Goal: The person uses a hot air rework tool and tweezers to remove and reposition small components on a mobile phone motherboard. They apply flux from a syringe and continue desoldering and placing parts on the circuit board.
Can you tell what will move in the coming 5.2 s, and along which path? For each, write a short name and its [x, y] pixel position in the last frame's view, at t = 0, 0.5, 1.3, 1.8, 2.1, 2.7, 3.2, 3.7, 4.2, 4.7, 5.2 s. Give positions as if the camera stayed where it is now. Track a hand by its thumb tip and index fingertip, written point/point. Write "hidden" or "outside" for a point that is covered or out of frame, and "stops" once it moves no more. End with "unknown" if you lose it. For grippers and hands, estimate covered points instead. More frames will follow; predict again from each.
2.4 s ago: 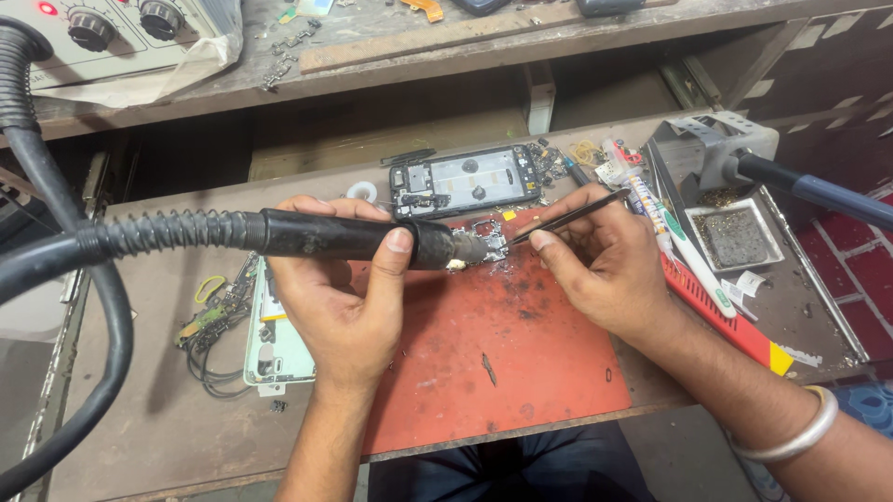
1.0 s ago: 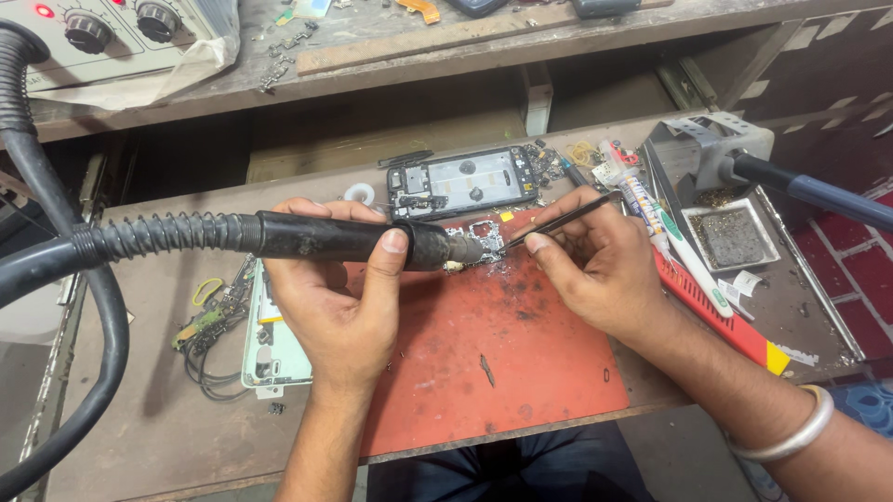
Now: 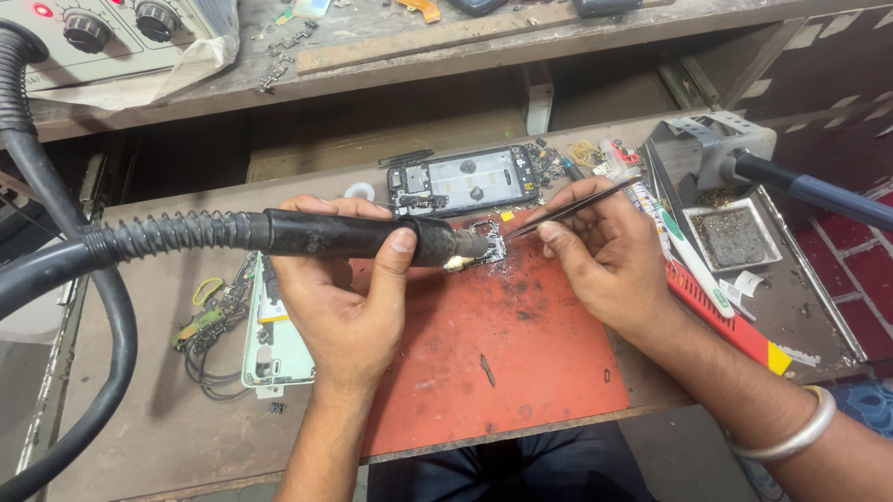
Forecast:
dark metal tweezers: [573, 206] [571, 206] [574, 207] [564, 215] [559, 218] [557, 218] [558, 218] [561, 215] [558, 218] [572, 207] [569, 208]
right hand: [546, 228]/[553, 207] [547, 229]/[552, 204] [546, 228]/[552, 204] [540, 235]/[541, 220] [537, 236]/[539, 220] [536, 236]/[538, 221] [534, 237]/[536, 223] [539, 235]/[541, 217] [537, 237]/[538, 222] [548, 226]/[554, 203] [544, 230]/[549, 208]

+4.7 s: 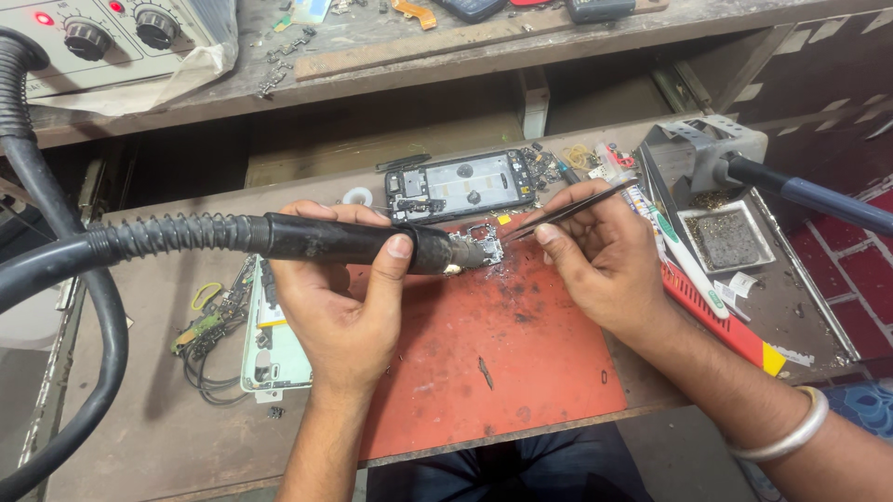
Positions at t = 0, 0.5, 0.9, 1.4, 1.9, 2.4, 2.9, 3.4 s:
dark metal tweezers: [569, 211] [566, 211] [558, 220] [553, 222] [556, 221] [568, 212] [564, 217] [560, 217]
right hand: [545, 229]/[551, 207] [541, 233]/[546, 212] [534, 238]/[537, 224] [531, 241]/[534, 227] [533, 239]/[535, 224] [541, 234]/[546, 211] [539, 239]/[543, 214] [535, 240]/[542, 214]

